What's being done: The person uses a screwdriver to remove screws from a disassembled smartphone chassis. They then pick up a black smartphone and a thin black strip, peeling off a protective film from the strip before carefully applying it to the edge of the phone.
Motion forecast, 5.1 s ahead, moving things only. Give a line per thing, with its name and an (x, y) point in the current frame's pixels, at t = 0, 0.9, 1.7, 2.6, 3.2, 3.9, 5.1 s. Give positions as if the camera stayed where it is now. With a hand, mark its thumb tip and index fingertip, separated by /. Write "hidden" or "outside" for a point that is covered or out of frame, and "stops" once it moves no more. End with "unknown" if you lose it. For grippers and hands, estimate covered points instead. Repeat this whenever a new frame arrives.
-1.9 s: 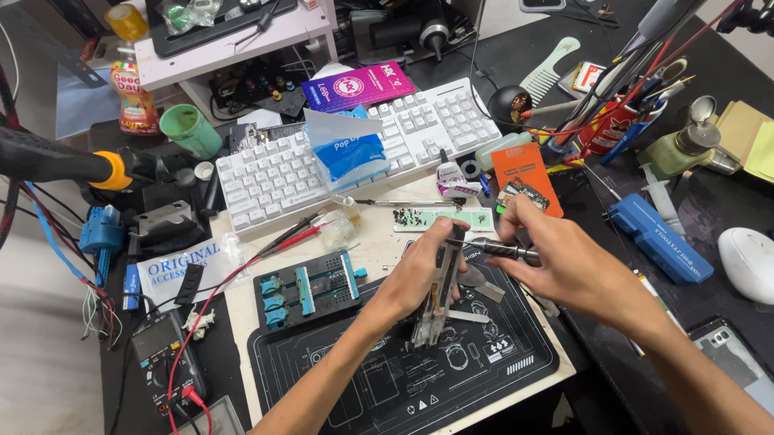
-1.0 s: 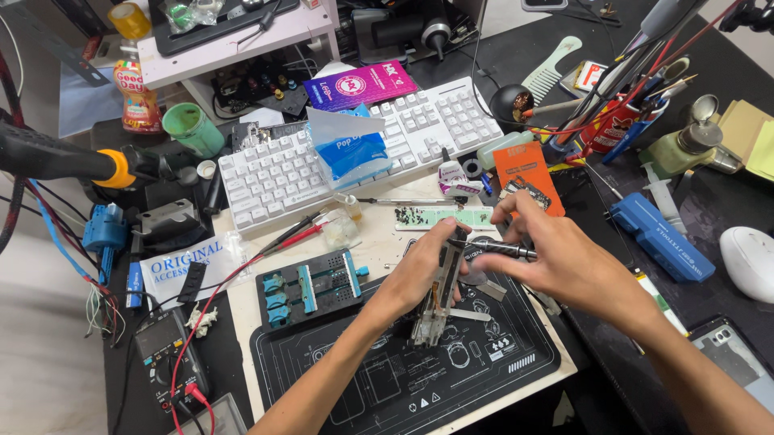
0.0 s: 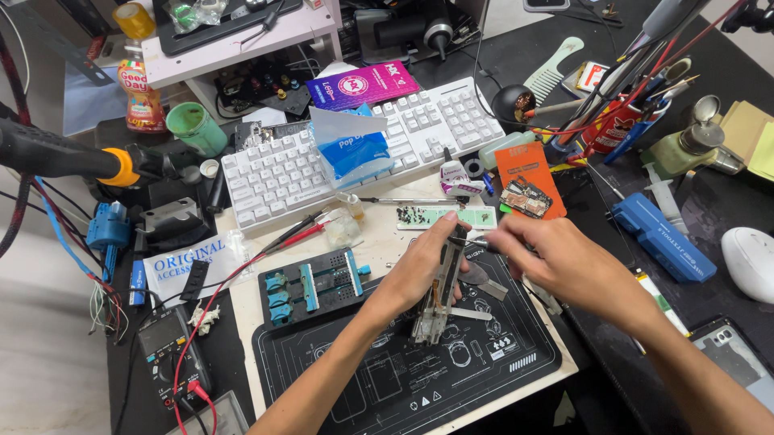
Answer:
disassembled smartphone chassis: (441, 285) (406, 253) (405, 253) (411, 260) stops
black precision screwdriver: (491, 247) (491, 205) (489, 227) (507, 211) (500, 212) (502, 223) (494, 229)
small black phone board cover: hidden (415, 200) (415, 199) (424, 208) stops
left hand: (447, 215)/(469, 234) (395, 180)/(434, 195) (395, 180)/(437, 198) (399, 185)/(455, 206) (401, 184)/(463, 204) (398, 181)/(462, 203) (413, 189)/(447, 208)
right hand: (492, 242)/(502, 248) (481, 224)/(491, 227) (483, 236)/(462, 216) (488, 223)/(474, 178) (480, 226)/(478, 204) (477, 234)/(487, 215) (469, 226)/(495, 233)

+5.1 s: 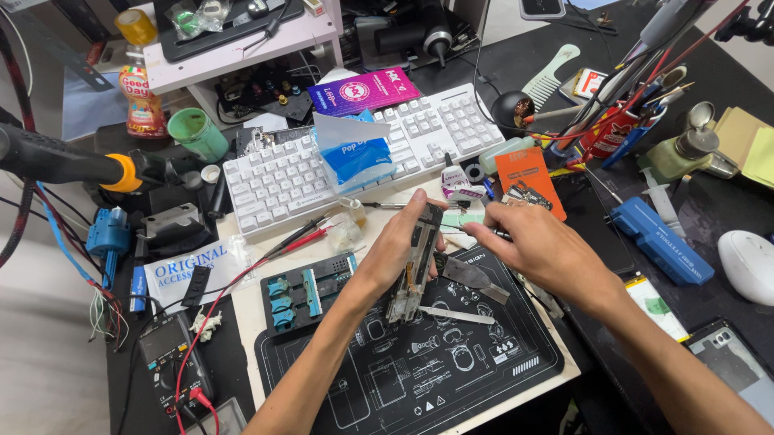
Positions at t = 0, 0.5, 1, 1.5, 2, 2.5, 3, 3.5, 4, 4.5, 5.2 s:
black precision screwdriver: (496, 232) (497, 226) (488, 225) (494, 230) (492, 234) (494, 236) (486, 237) (485, 236) (493, 242) (487, 236) (513, 223)
left hand: (416, 193)/(449, 212) (407, 187)/(454, 202) (416, 192)/(454, 207) (417, 193)/(457, 209) (420, 197)/(455, 214) (425, 199)/(458, 221) (423, 199)/(458, 219) (424, 199)/(459, 222) (429, 201)/(465, 225) (409, 192)/(456, 211) (394, 183)/(458, 205)
right hand: (471, 230)/(497, 237) (475, 233)/(496, 224) (477, 213)/(494, 225) (476, 240)/(496, 211) (477, 245)/(497, 212) (476, 249)/(493, 212) (482, 228)/(486, 229) (484, 236)/(496, 232) (480, 252)/(491, 221) (491, 230)/(488, 230) (488, 225)/(493, 210)

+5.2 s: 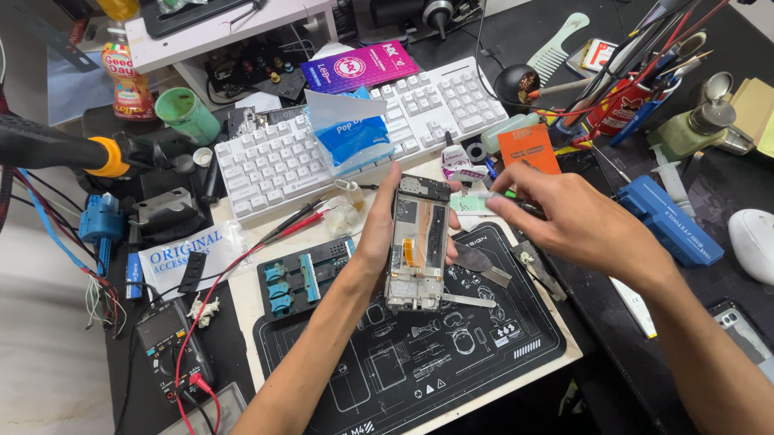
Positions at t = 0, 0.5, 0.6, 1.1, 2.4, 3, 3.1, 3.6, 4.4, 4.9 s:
disassembled smartphone chassis: (418, 243) (433, 246) (432, 247) (430, 248) (419, 252) (408, 272) (410, 275) (413, 279) stops
black precision screwdriver: (518, 204) (489, 191) (486, 193) (478, 200) (491, 196) (490, 217) (485, 223) (481, 226) (477, 230) (489, 239)
small black phone board cover: (424, 188) (435, 191) (434, 192) (436, 195) (426, 197) (415, 220) (415, 223) (419, 227) (425, 229) (429, 231)
left hand: (392, 164)/(459, 186) (404, 171)/(463, 193) (403, 171)/(464, 193) (408, 174)/(462, 207) (395, 183)/(458, 196) (380, 208)/(434, 196) (380, 210)/(436, 198) (382, 215)/(440, 201) (412, 229)/(447, 206) (394, 214)/(450, 209)
right hand: (491, 207)/(496, 191) (461, 204)/(465, 198) (460, 204)/(463, 199) (459, 218)/(465, 204) (483, 211)/(488, 179) (473, 232)/(470, 211) (466, 237)/(465, 220) (468, 240)/(469, 221) (473, 220)/(495, 237) (464, 241)/(484, 235)

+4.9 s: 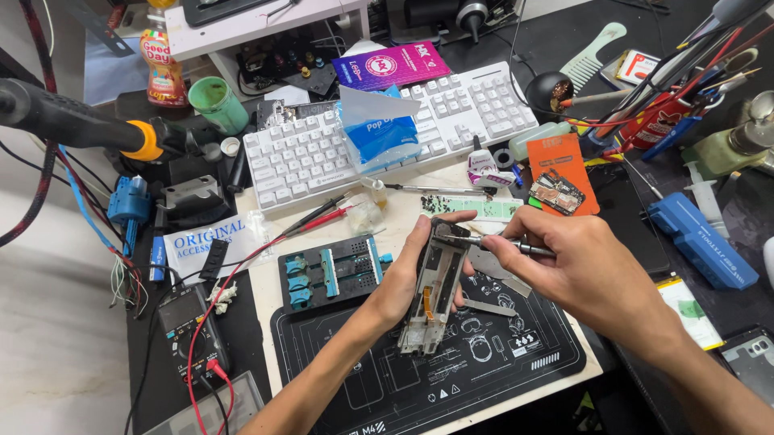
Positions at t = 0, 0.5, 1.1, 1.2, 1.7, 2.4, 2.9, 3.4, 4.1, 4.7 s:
disassembled smartphone chassis: (435, 288) (437, 290) (435, 300) (436, 300) (431, 300) stops
black precision screwdriver: (514, 247) (490, 248) (500, 252) (489, 253) (479, 250) (487, 256) (480, 253) (482, 252) (480, 254) (494, 257)
small black phone board cover: (451, 234) (453, 237) (453, 246) (454, 247) (451, 248) (446, 251) (449, 251) stops
left hand: (417, 215)/(473, 214) (425, 222)/(474, 219) (431, 233)/(467, 236) (434, 234)/(468, 239) (433, 234)/(465, 240) (426, 232)/(462, 238) (434, 234)/(458, 264) (435, 235)/(468, 246) stops
right hand: (489, 247)/(508, 242) (491, 240)/(490, 241) (487, 267)/(510, 254) (482, 235)/(483, 245) (484, 243)/(495, 260) (470, 280)/(487, 230) (486, 246)/(492, 245) (490, 249)/(490, 246) (475, 252)/(486, 255) (479, 272)/(491, 243)

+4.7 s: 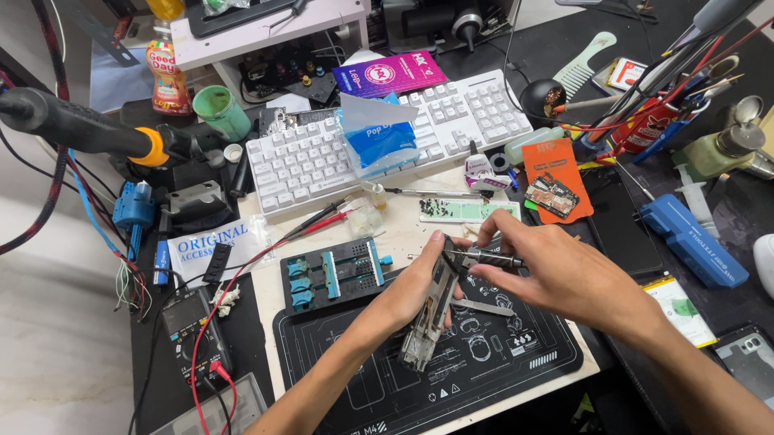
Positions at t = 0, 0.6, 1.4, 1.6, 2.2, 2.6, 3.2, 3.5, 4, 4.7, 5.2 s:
disassembled smartphone chassis: (431, 304) (429, 301) (425, 286) (425, 287) (429, 306) (434, 324) (432, 300) (435, 300) (440, 303) stops
black precision screwdriver: (492, 257) (503, 256) (499, 200) (502, 200) (507, 232) (497, 247) (522, 230) (499, 250) stops
small black phone board cover: (452, 253) (452, 250) (442, 231) (443, 231) (466, 261) (482, 291) (459, 246) stops
left hand: (433, 235)/(469, 247) (427, 228)/(468, 242) (410, 209)/(475, 218) (411, 212)/(476, 220) (432, 233)/(491, 280) (454, 258)/(493, 316) (428, 225)/(477, 247) (427, 224)/(478, 269) (432, 231)/(480, 274) stops
right hand: (477, 272)/(489, 243) (479, 267)/(483, 243) (503, 215)/(508, 208) (495, 219)/(499, 215) (468, 246)/(456, 218) (470, 269)/(467, 255) (479, 243)/(480, 229) (461, 264)/(457, 230) (460, 264)/(463, 233) (458, 265)/(458, 237) (458, 265)/(465, 240)

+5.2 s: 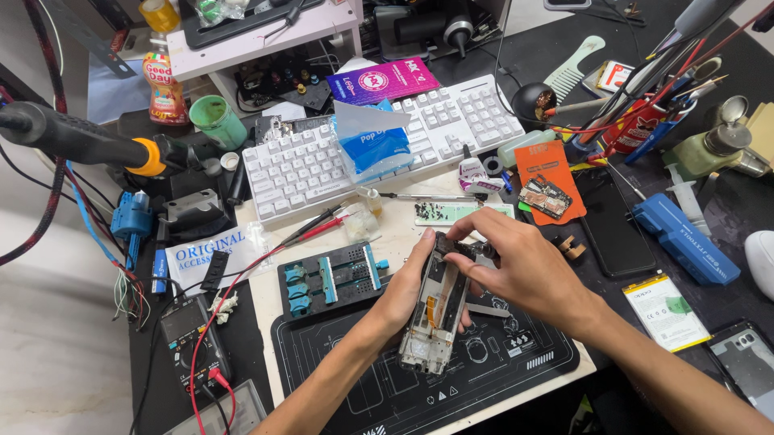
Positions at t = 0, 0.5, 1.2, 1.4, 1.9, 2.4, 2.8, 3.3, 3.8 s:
disassembled smartphone chassis: (437, 304) (437, 301) (436, 301) (436, 303) (432, 303) (430, 297) (431, 284) (495, 291) (538, 299)
black precision screwdriver: (486, 253) (487, 250) (491, 246) (492, 245) (490, 246) (497, 238) (549, 228) (672, 241) (649, 277)
small black phone board cover: (450, 247) (448, 243) (449, 243) (453, 248) (451, 249) (446, 239) (487, 229) (663, 247) hidden
left hand: (426, 235)/(471, 279) (420, 231)/(468, 271) (419, 228)/(469, 266) (425, 233)/(474, 272) (426, 232)/(476, 265) (414, 222)/(468, 267) (407, 213)/(461, 216) (486, 217)/(533, 230) (533, 221)/(584, 240)
right hand: (451, 264)/(458, 240) (448, 260)/(458, 240) (454, 262)/(461, 237) (458, 267)/(465, 241) (463, 267)/(476, 256) (465, 258)/(470, 241) (508, 242)/(507, 222) (656, 252)/(659, 245) (653, 302)/(664, 291)

